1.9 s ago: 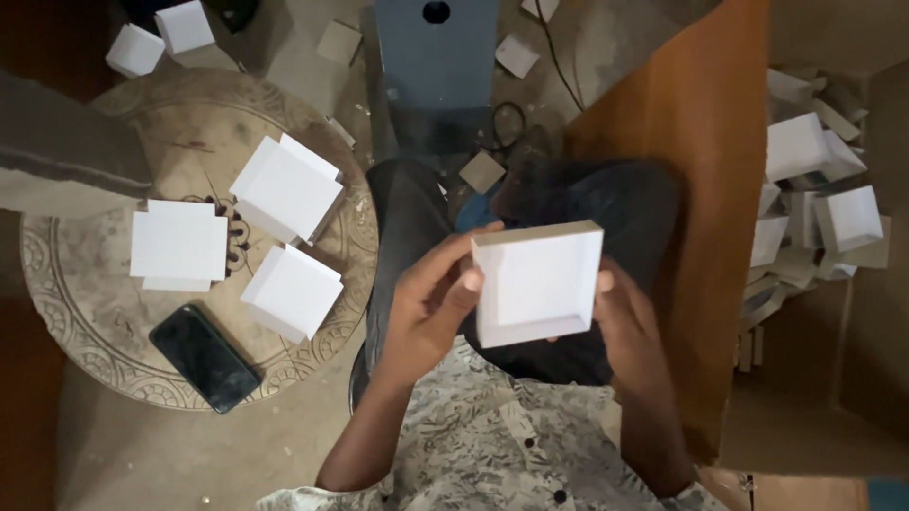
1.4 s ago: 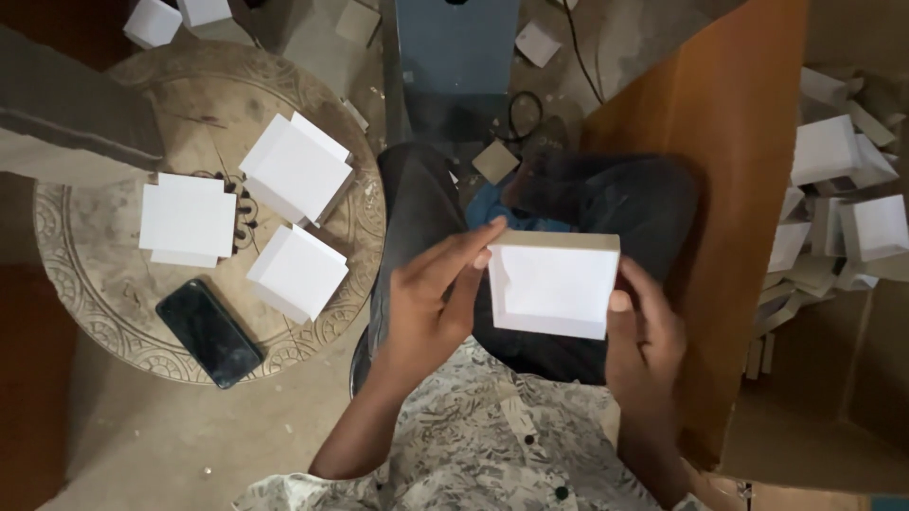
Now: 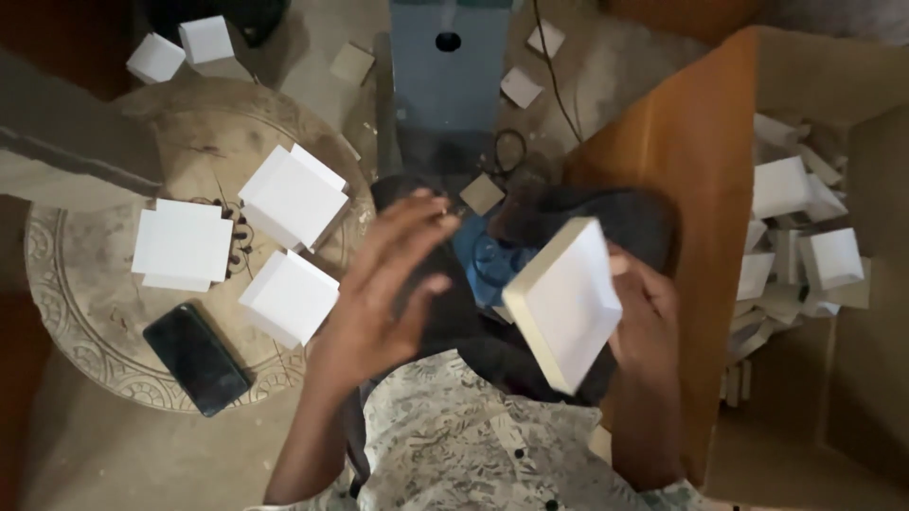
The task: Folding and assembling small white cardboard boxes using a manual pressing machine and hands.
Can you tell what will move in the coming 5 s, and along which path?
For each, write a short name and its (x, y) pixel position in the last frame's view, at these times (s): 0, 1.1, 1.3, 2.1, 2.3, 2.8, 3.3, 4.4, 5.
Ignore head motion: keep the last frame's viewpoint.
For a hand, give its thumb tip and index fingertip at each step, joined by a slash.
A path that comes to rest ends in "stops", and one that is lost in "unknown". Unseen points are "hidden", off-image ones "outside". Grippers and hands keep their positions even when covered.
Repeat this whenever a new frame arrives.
small white cardboard box: (565, 304) outside outside (557, 7) (552, 70) (590, 194) (880, 225) stops
small white cardboard box: (293, 194) (293, 194) (293, 194) (293, 194) (293, 194) (293, 194) (297, 174) outside outside
left hand: (423, 281)/(437, 215) outside outside (547, 27)/outside (534, 175)/outside (530, 334)/(499, 69) (329, 211)/(325, 198) outside outside
right hand: (623, 260)/(600, 244) outside outside (687, 26)/outside (627, 143)/(642, 137) (655, 366)/(762, 143) unknown

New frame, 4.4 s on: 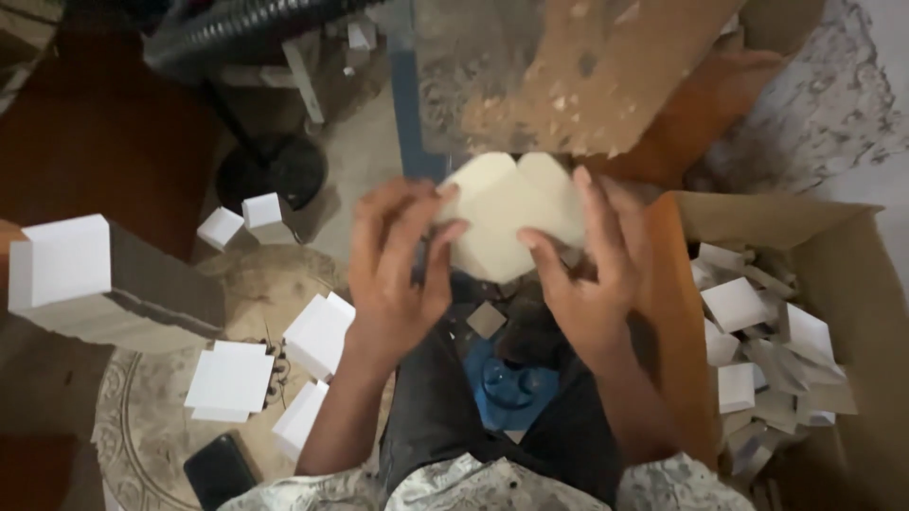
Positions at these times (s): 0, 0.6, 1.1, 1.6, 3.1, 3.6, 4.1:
small white cardboard box: (508, 213) (491, 177) (489, 180) (495, 181) (500, 254) (535, 311) (792, 337)
left hand: (450, 223)/(442, 193) (449, 185)/(457, 154) (436, 169)/(424, 147) (457, 187)/(463, 165) (465, 334)/(421, 186) (477, 387)/(456, 252) (335, 350)/(339, 345)
right hand: (523, 231)/(573, 177) (539, 177)/(554, 156) (534, 176)/(542, 163) (540, 173)/(569, 144) (510, 317)/(506, 315) (565, 396)/(579, 281) (756, 373)/(855, 356)

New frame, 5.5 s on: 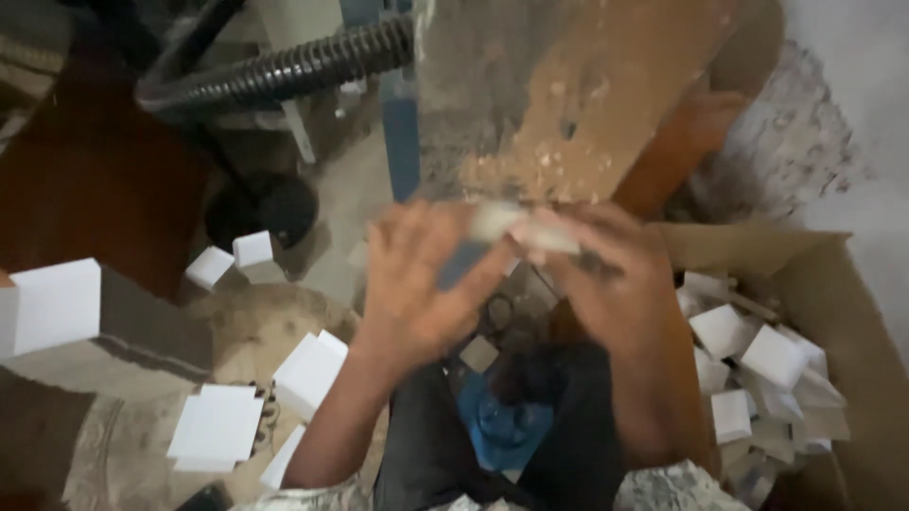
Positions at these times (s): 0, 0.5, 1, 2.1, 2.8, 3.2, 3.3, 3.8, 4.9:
small white cardboard box: (514, 227) (485, 215) (479, 213) (484, 273) (741, 352) stops
small white cardboard box: (310, 370) (310, 370) (310, 370) (310, 370) (315, 366) (315, 367) (313, 369) (429, 355) (476, 227)
left hand: (462, 241)/(486, 224) (432, 219)/(439, 199) (423, 209)/(425, 191) (452, 365)/(404, 213) (342, 395)/(329, 373) (329, 406)/(329, 400) (327, 410)/(327, 404) (373, 365)/(372, 353) (432, 230)/(436, 214)
right hand: (530, 229)/(548, 203) (523, 215)/(539, 197) (520, 206)/(536, 186) (493, 334)/(495, 329) (683, 461)/(733, 390) (623, 368)/(670, 315) (600, 364)/(636, 310) (512, 377)/(517, 332) (519, 224)/(547, 199)

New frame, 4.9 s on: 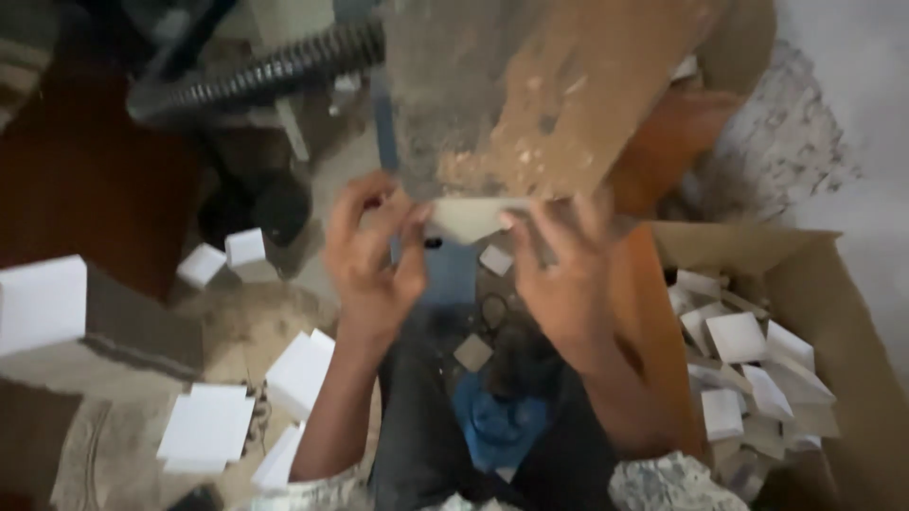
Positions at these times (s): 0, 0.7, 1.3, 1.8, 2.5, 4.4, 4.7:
small white cardboard box: (469, 219) (465, 218) (463, 220) (468, 258) (515, 390) hidden hidden
left hand: (424, 222)/(427, 206) (420, 203)/(415, 180) (415, 208)/(411, 185) (444, 310)/(393, 190) (491, 464)/(485, 321) (318, 408)/(320, 396) (323, 404)/(319, 387)
right hand: (511, 216)/(540, 190) (501, 211)/(522, 182) (505, 211)/(526, 181) (502, 294)/(494, 284) (549, 459)/(593, 357) unknown

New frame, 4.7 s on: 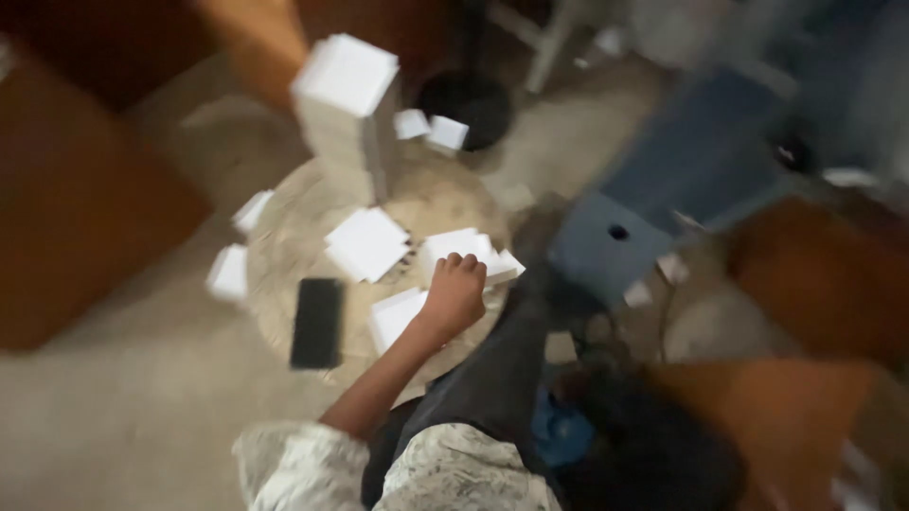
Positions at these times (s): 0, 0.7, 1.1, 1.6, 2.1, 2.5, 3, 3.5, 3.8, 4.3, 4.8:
small white cardboard box: (476, 260) outside outside outside outside outside outside (871, 298) (838, 352) outside outside
small white cardboard box: hidden (568, 274) (568, 274) (568, 274) (568, 274) (568, 274) (568, 274) (568, 274) (568, 274) (568, 274) (514, 261)
left hand: (471, 295)/(476, 280) (782, 219)/(844, 184) (803, 188)/(836, 172) (795, 203)/(833, 183) (817, 283)/outside (796, 202)/(869, 176) (801, 203)/(843, 178) (751, 329)/(797, 176) (682, 377)/(761, 226) (543, 305)/(551, 263) (461, 290)/(468, 289)
right hand: (683, 483)/(708, 459) (845, 268)/outside (865, 257)/outside (876, 269)/outside outside (882, 255)/outside (885, 257)/outside (790, 342)/(813, 335) (734, 421)/(849, 392) outside (805, 462)/(888, 455)

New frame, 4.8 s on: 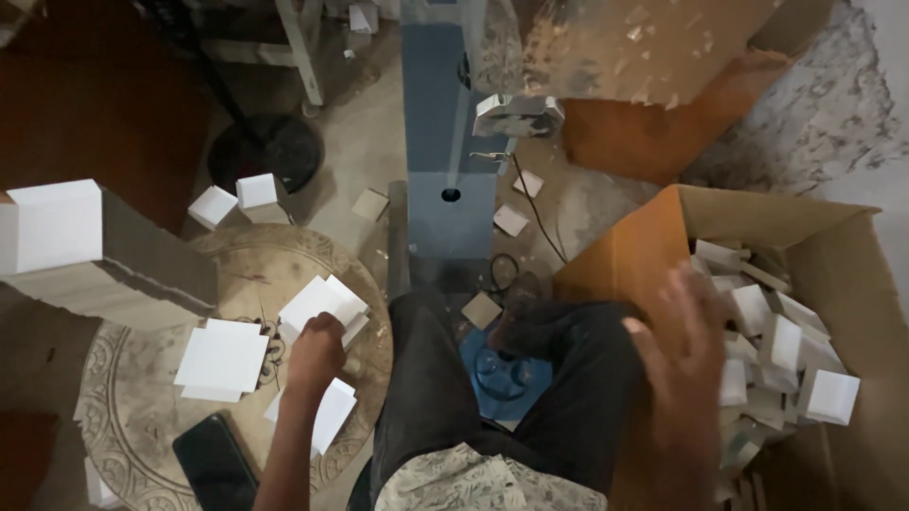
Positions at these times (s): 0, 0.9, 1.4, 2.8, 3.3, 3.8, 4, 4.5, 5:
small white cardboard box: (322, 309) (621, 110) (675, 139) hidden hidden (604, 106) (605, 44) (637, 21) (610, 76)
left hand: (336, 341)/(342, 336) (460, 147)/(469, 124) (452, 156)/(481, 120) (445, 267)/(509, 250) (442, 238)/(467, 219) (461, 132)/(472, 113) (453, 117)/(459, 103) (528, 173)/(553, 144) (468, 134)/(469, 109)
right hand: (633, 321)/(680, 274) (559, 153)/(580, 131) (571, 157)/(590, 113) (579, 268)/(577, 252) (785, 229)/(816, 202) (571, 163)/(599, 120) (563, 153)/(582, 137) (568, 178)/(580, 135) (570, 156)/(593, 133)

